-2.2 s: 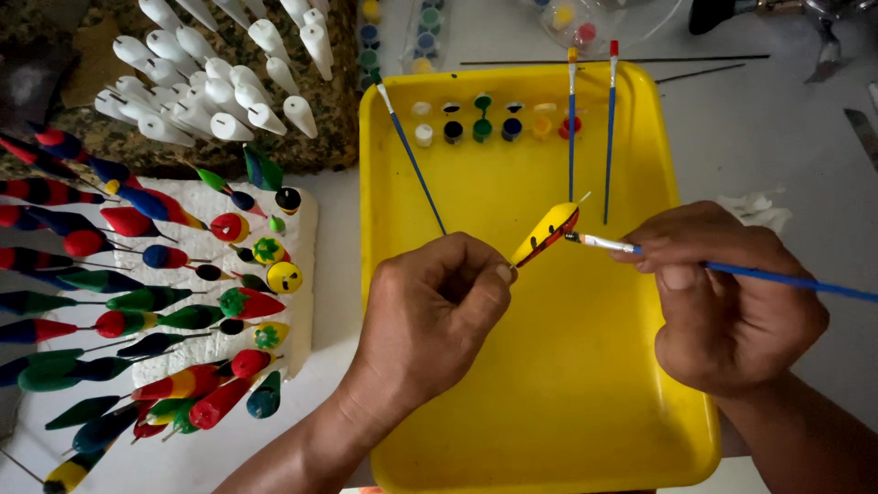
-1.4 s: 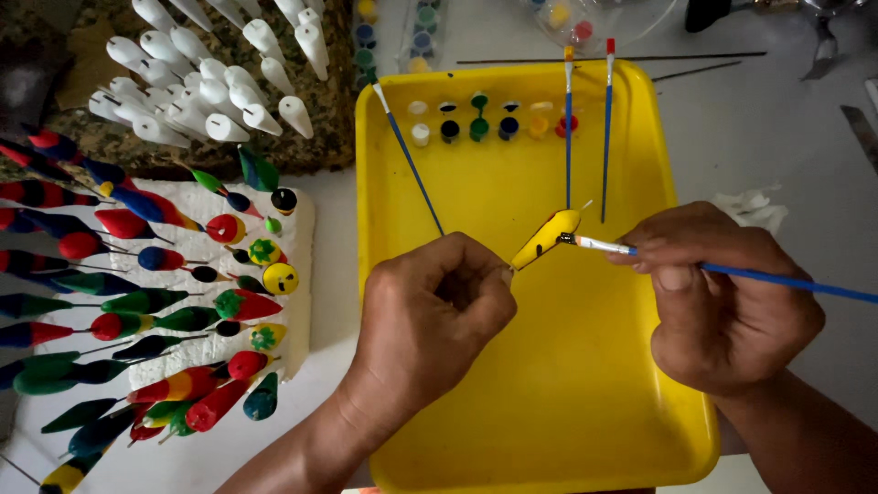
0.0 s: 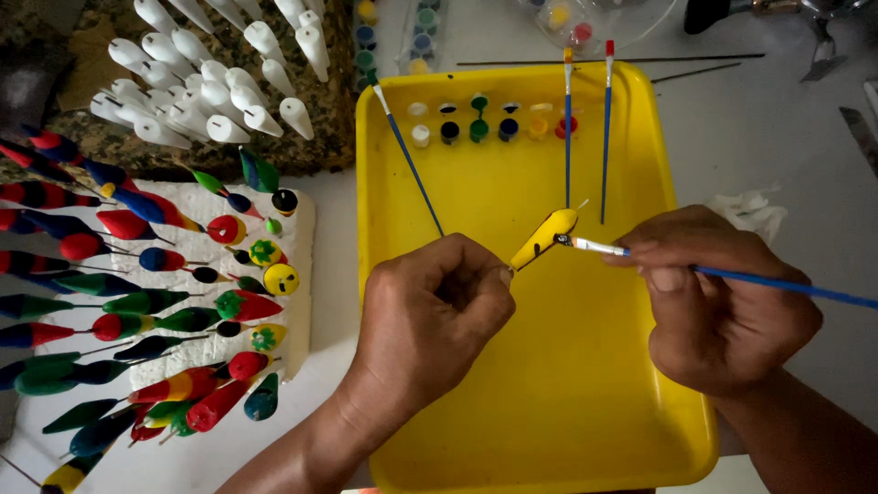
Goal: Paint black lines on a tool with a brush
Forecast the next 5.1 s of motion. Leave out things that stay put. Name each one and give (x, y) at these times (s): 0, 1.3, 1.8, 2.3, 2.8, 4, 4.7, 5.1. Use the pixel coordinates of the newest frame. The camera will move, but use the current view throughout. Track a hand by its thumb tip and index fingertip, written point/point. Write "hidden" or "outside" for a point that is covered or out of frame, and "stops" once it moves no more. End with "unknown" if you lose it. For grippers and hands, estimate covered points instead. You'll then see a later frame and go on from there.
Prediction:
blue paintbrush with black tip: (707, 270) (712, 272) (697, 319) (689, 324) (693, 319) (694, 314) (708, 310) (750, 265)
left hand: (498, 281)/(497, 289) (500, 277)/(492, 293) (510, 267)/(513, 278) stops
right hand: (662, 259)/(645, 248) (667, 258)/(644, 248) (628, 285)/(631, 262) (623, 288)/(615, 270) (630, 276)/(616, 268) (628, 271)/(613, 260) (642, 267)/(625, 255) (711, 258)/(688, 236)

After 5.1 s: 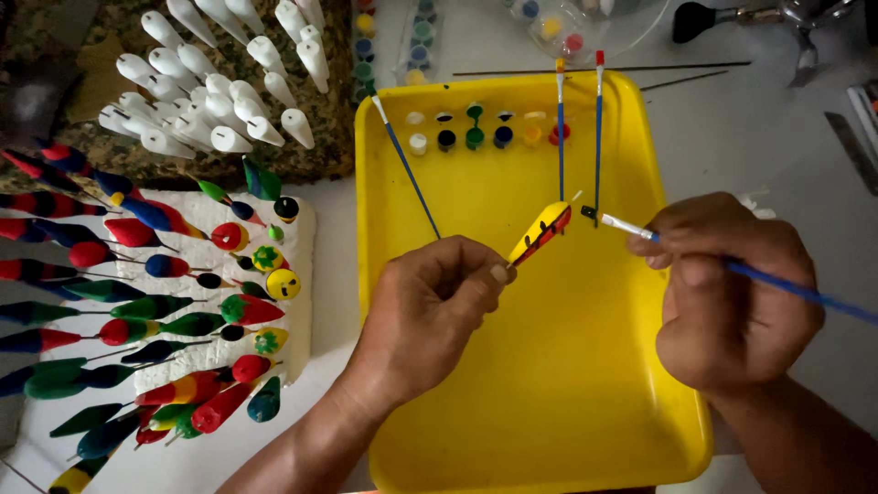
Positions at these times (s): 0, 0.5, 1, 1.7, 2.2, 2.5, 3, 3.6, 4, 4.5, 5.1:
yellow and red fishing float: (543, 231) (553, 248) (548, 247) (550, 247) (550, 249) (550, 249) (551, 249) (553, 250) (549, 246) stops
blue paintbrush with black tip: (734, 266) (764, 253) (743, 257) (734, 253) (740, 247) (738, 245) (742, 242) (741, 239) (749, 250) (750, 238) (754, 235)
right hand: (696, 259)/(675, 239) (719, 261)/(698, 246) (705, 264)/(681, 249) (696, 259)/(675, 247) (707, 253)/(680, 239) (703, 251)/(677, 240) (711, 251)/(685, 238) (705, 246)/(675, 238) (717, 256)/(691, 244) (716, 243)/(684, 234) (722, 246)/(690, 231)

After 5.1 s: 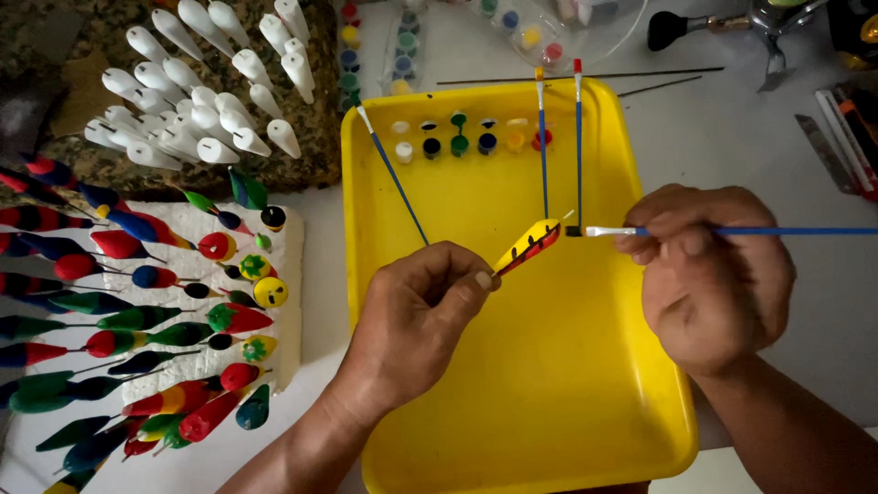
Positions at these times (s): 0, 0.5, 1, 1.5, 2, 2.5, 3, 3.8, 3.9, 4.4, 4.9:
blue paintbrush with black tip: (722, 232) (722, 232) (719, 229) (673, 277) (650, 276) (647, 271) (649, 268) (665, 275) (660, 278) (654, 276) (651, 278)
right hand: (692, 243)/(663, 230) (688, 240)/(660, 228) (686, 236)/(656, 226) (632, 287)/(604, 277) (606, 285)/(585, 276) (604, 279)/(584, 271) (608, 281)/(582, 272) (634, 283)/(605, 274) (618, 285)/(594, 274) (612, 282)/(589, 271) (610, 284)/(586, 269)

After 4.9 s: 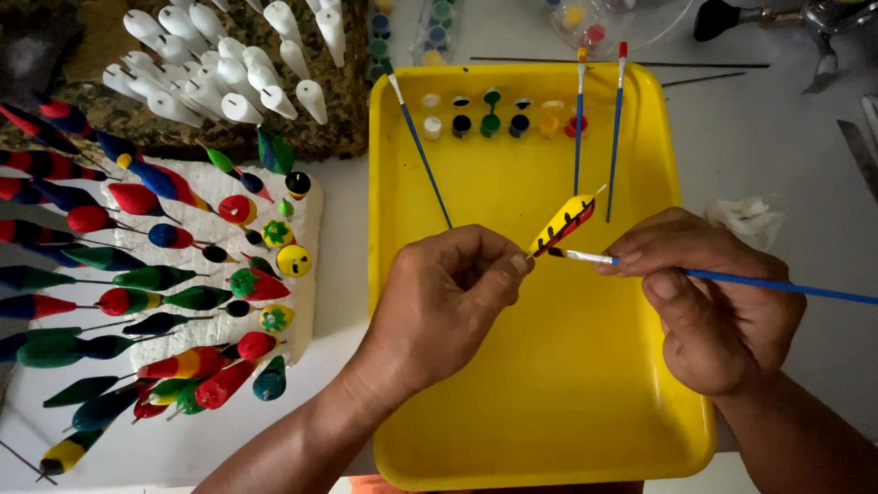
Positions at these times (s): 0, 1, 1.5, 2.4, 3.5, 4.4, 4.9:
yellow and red fishing float: (564, 224) (564, 219) (562, 208) (568, 217) (567, 221) (570, 228) (587, 274)
blue paintbrush with black tip: (702, 274) (764, 268) (852, 214) (754, 274) (714, 269) (706, 276) (718, 246)
left hand: (522, 260)/(522, 274) (523, 259)/(522, 275) (523, 255)/(527, 261) (529, 261)/(526, 269) (527, 263)/(530, 270) (526, 266)/(524, 278) (536, 298)/(535, 304)
right hand: (658, 278)/(628, 261) (737, 271)/(704, 260) (832, 213)/(808, 186) (706, 274)/(676, 256) (679, 263)/(652, 254) (666, 278)/(644, 268) (697, 266)/(663, 253)

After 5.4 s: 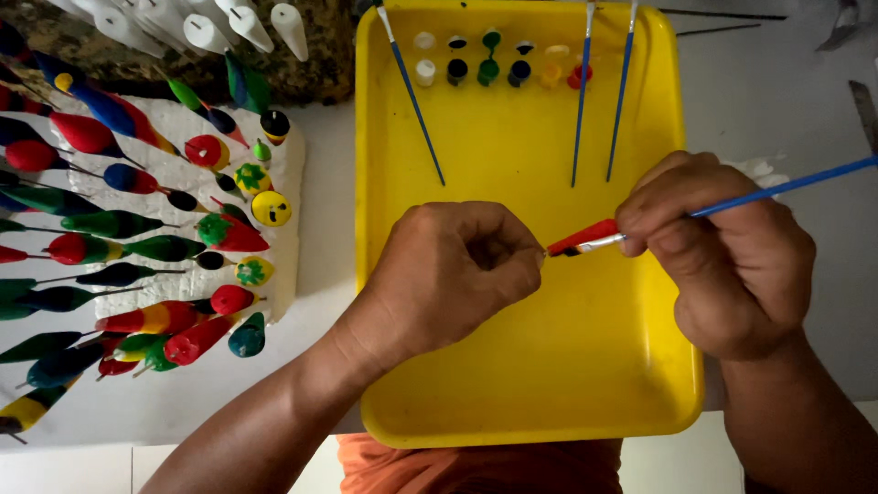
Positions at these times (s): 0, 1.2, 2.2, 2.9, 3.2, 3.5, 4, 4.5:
blue paintbrush with black tip: (711, 210) (717, 205) (711, 207) (730, 206) (722, 208) (720, 209) (736, 206) (723, 207)
right hand: (667, 226)/(636, 227) (675, 221)/(644, 221) (664, 224)/(632, 229) (701, 224)/(656, 226) (683, 230)/(644, 228) (677, 231)/(643, 226) (694, 226)/(655, 228) (671, 230)/(637, 230)

